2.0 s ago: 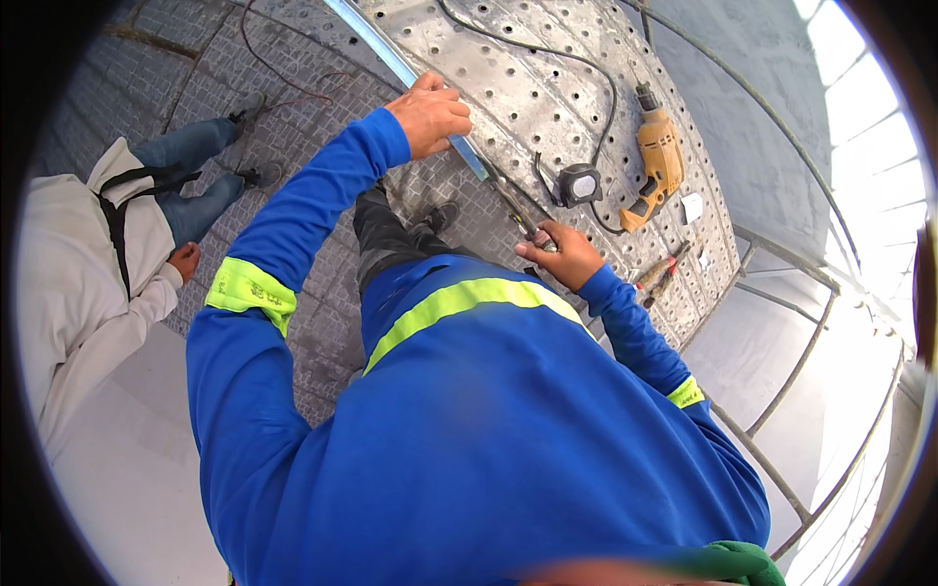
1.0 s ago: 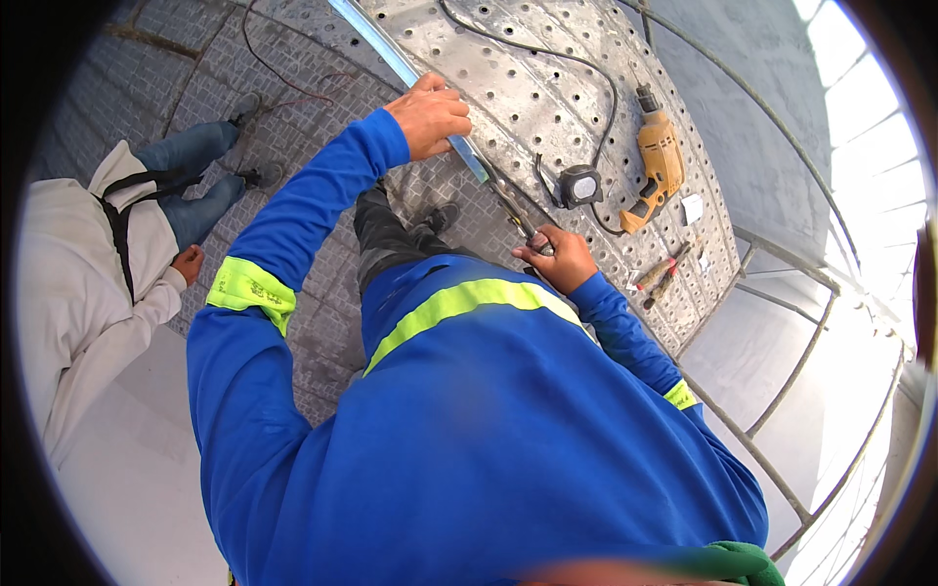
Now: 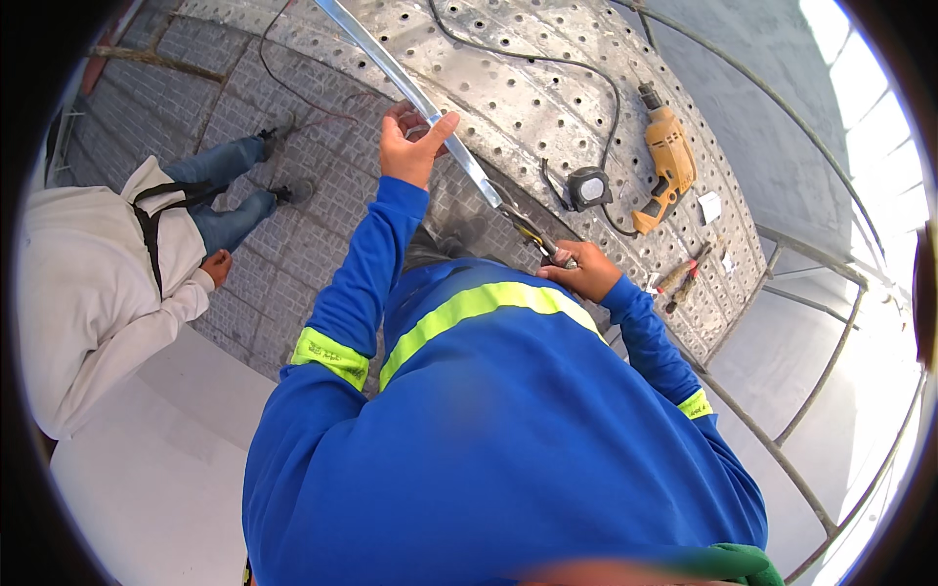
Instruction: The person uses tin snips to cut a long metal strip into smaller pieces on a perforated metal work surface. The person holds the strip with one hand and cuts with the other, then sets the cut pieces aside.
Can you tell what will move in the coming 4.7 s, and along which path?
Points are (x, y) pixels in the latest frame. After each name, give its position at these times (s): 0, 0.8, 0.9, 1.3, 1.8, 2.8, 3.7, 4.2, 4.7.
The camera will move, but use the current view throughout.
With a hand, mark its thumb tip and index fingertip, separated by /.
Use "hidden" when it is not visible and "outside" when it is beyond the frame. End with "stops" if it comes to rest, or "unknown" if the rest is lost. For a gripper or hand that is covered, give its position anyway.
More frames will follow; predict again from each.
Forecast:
long silver metal channel strip: (399, 79) (528, 46) (538, 48) (589, 75) (599, 79) (610, 85) (605, 78) (603, 74) (567, 80)
tin snips with red and black handles: (535, 237) (545, 237) (546, 237) (541, 230) (544, 231) (546, 234) (548, 239) (546, 257) (582, 237)
left hand: (453, 116)/(417, 103) (527, 64)/(527, 41) (534, 70)/(536, 48) (571, 107)/(581, 84) (579, 112)/(581, 102) (585, 117)/(594, 110) (585, 123)/(584, 98) (578, 117)/(576, 93) (547, 108)/(563, 121)
right hand: (541, 273)/(553, 266) (546, 285)/(551, 244) (544, 283)/(550, 241) (545, 279)/(550, 234) (546, 280)/(553, 235) (547, 278)/(557, 242) (549, 280)/(559, 251) (550, 294)/(563, 262) (566, 285)/(572, 261)

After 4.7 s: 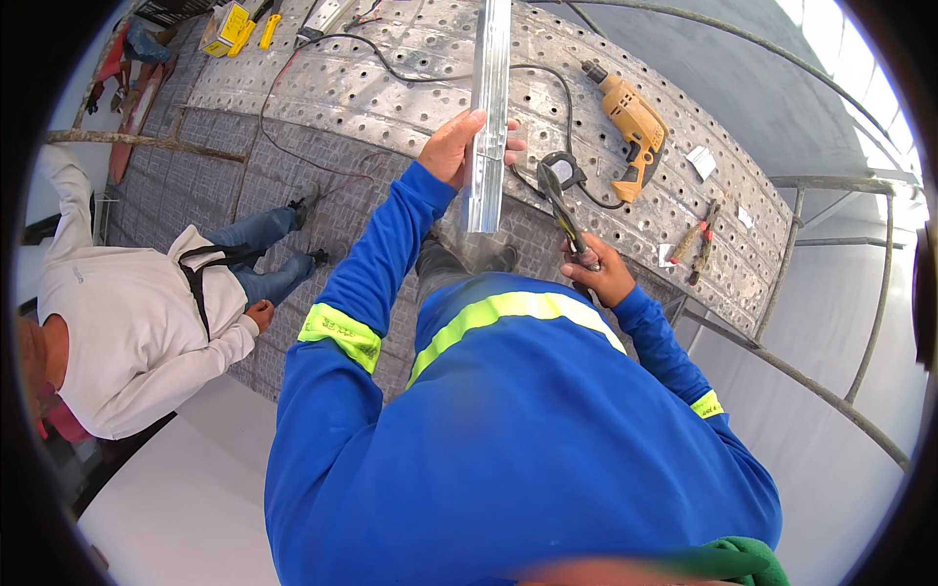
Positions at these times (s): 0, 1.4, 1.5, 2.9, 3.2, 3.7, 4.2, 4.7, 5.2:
long silver metal channel strip: (491, 81) (455, 74) (458, 73) (468, 92) (468, 90) (470, 95) (457, 103) (457, 100) (465, 72)
tin snips with red and black handles: (567, 223) (587, 255) (588, 259) (562, 275) (560, 268) (573, 278) (569, 280) (563, 272) (570, 272)
left hand: (477, 109)/(507, 119) (463, 146)/(448, 120) (470, 153)/(468, 117) (503, 160)/(516, 154) (505, 160)/(519, 153) (493, 160)/(512, 147) (450, 133)/(429, 112) (461, 169)/(464, 167) (447, 94)/(490, 110)
right hand: (563, 273)/(565, 249) (579, 294)/(590, 269) (581, 296)/(591, 272) (558, 311)/(565, 288) (554, 304)/(562, 280) (566, 312)/(574, 296) (565, 314)/(574, 294) (562, 307)/(570, 284) (569, 309)/(576, 287)

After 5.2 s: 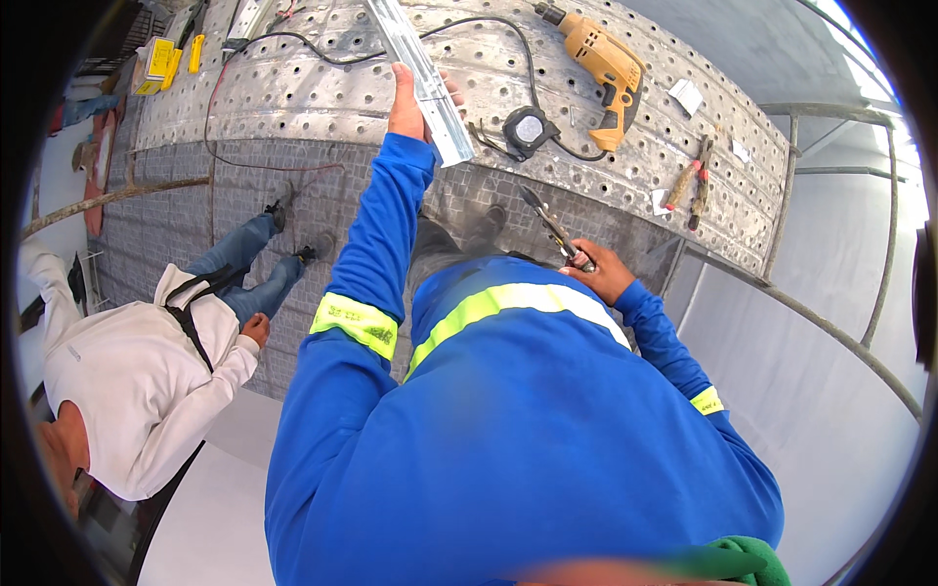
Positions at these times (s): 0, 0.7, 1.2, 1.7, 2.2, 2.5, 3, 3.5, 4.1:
long silver metal channel strip: (403, 41) (354, 32) (321, 14) (307, 9) (302, 9) (313, 24) (350, 63) (350, 71) (364, 73)
tin snips with red and black handles: (558, 233) (513, 201) (506, 192) (498, 186) (498, 182) (532, 189) (547, 203) (552, 218) (532, 213)
left hand: (387, 69)/(441, 74) (385, 62)/(395, 65) (375, 54)/(378, 57) (368, 50)/(375, 53) (389, 43)/(361, 43) (348, 43)/(337, 16) (376, 102)/(386, 64) (391, 102)/(393, 87) (404, 85)/(412, 86)
right hand: (564, 273)/(568, 247) (515, 243)/(529, 216) (506, 234)/(518, 206) (497, 232)/(512, 202) (499, 226)/(517, 197) (530, 232)/(545, 200) (549, 248)/(557, 212) (558, 262)/(564, 220) (541, 258)/(546, 236)

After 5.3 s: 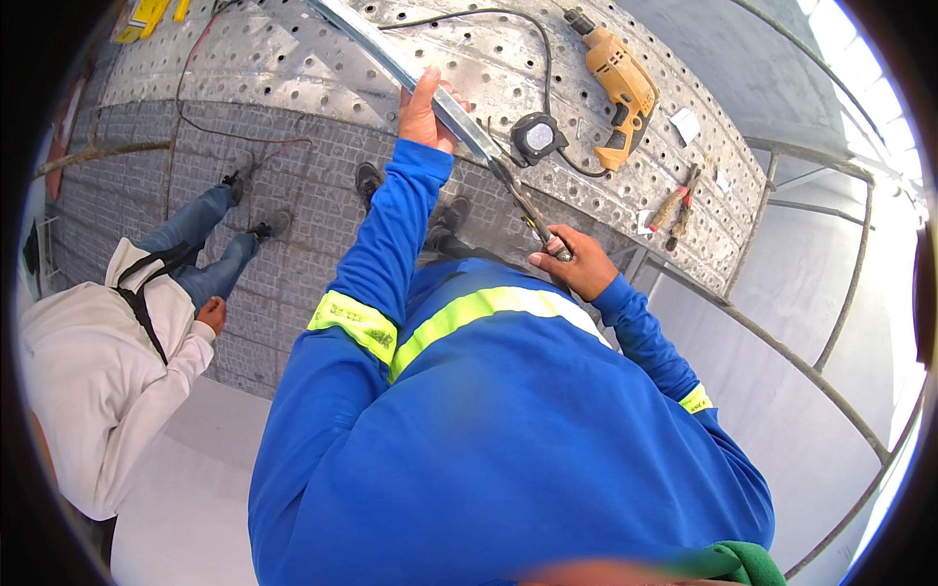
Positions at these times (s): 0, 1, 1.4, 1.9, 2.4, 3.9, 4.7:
right hand: (536, 264)/(541, 237) (545, 263)/(556, 255) (539, 268)/(546, 244) (539, 264)/(548, 242) (538, 261)/(564, 257) (541, 268)/(545, 233) (542, 269)/(540, 238)

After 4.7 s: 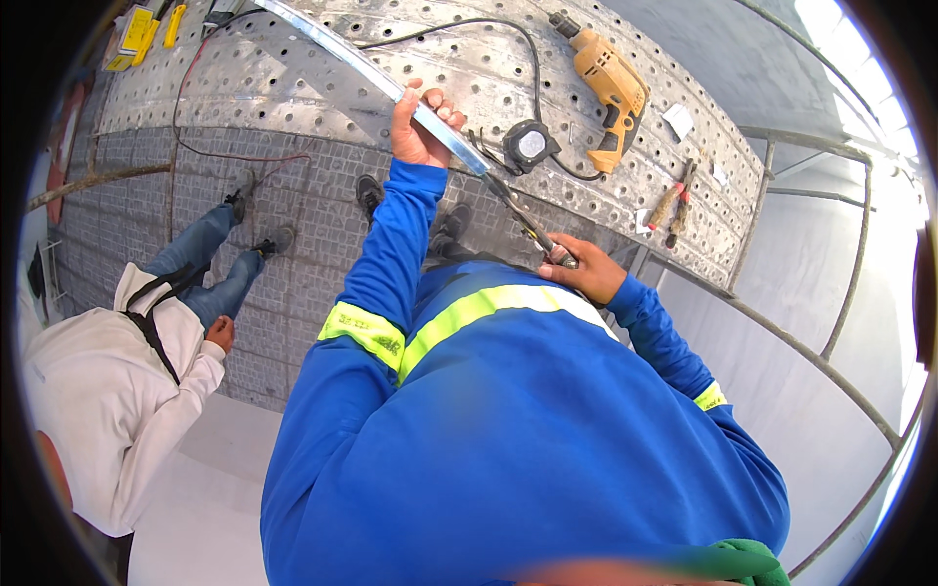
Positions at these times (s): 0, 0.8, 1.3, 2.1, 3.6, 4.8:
long silver metal channel strip: (372, 73) (366, 71) (364, 72) (368, 80) (378, 53) (364, 64)
tin snips with red and black handles: (529, 224) (530, 223) (526, 222) (529, 231) (666, 175) (642, 150)
left hand: (407, 93)/(416, 83) (401, 97)/(416, 84) (400, 99)/(415, 84) (400, 100)/(415, 86) (414, 85)/(417, 72) (363, 96)/(402, 73)
right hand: (542, 274)/(539, 243) (537, 272)/(533, 241) (538, 270)/(531, 250) (541, 272)/(535, 250) (643, 191)/(659, 184) (612, 160)/(660, 150)

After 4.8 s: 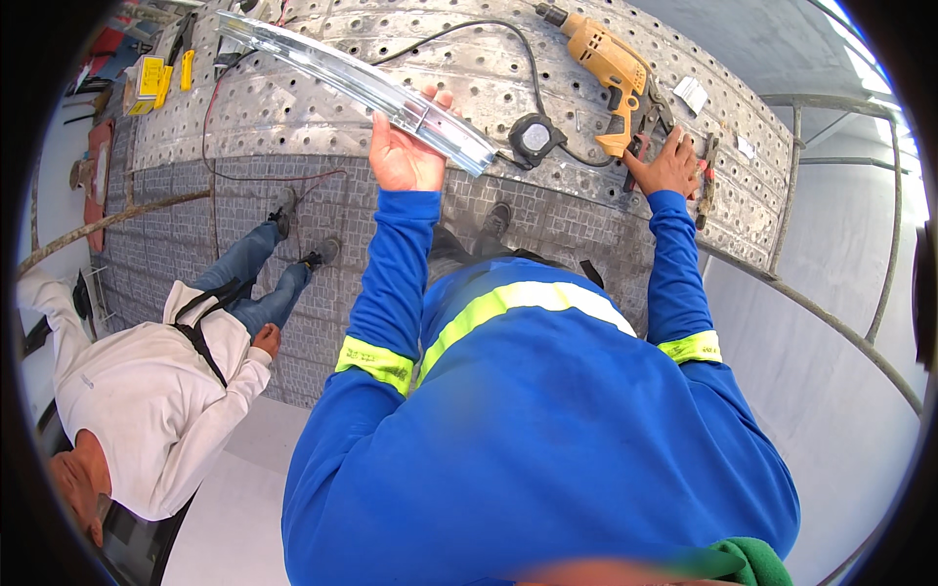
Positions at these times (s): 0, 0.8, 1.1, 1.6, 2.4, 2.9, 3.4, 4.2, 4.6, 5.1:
long silver metal channel strip: (363, 85) (365, 85) (360, 83) (356, 90) (337, 137) (337, 140) (339, 140) (312, 127) (329, 110) (354, 108)
tin snips with red and black handles: (655, 129) (659, 129) (659, 129) (659, 129) (659, 129) (659, 129) (659, 129) (659, 129) (653, 117) (686, 142)
pliers with worn red and tan handles: (706, 176) (706, 176) (707, 172) (734, 183) (380, 274) (312, 302) (289, 337) (720, 176) (718, 194) (718, 194)
left hand: (367, 114)/(402, 87) (363, 112)/(396, 90) (384, 111)/(407, 103) (398, 115)/(407, 117) (350, 162)/(375, 148) (359, 166)/(375, 159) (360, 164)/(377, 159) (339, 176)/(360, 168) (372, 150)/(378, 152) (393, 133)/(402, 136)
right hand: (629, 144)/(679, 128) (702, 188)/(724, 180) (689, 175)/(716, 176) (740, 181)/(734, 174) (529, 239)/(486, 221) (501, 216)/(481, 202) (512, 223)/(477, 208) (702, 180)/(717, 180) (628, 160)/(678, 129) (683, 154)/(689, 133)

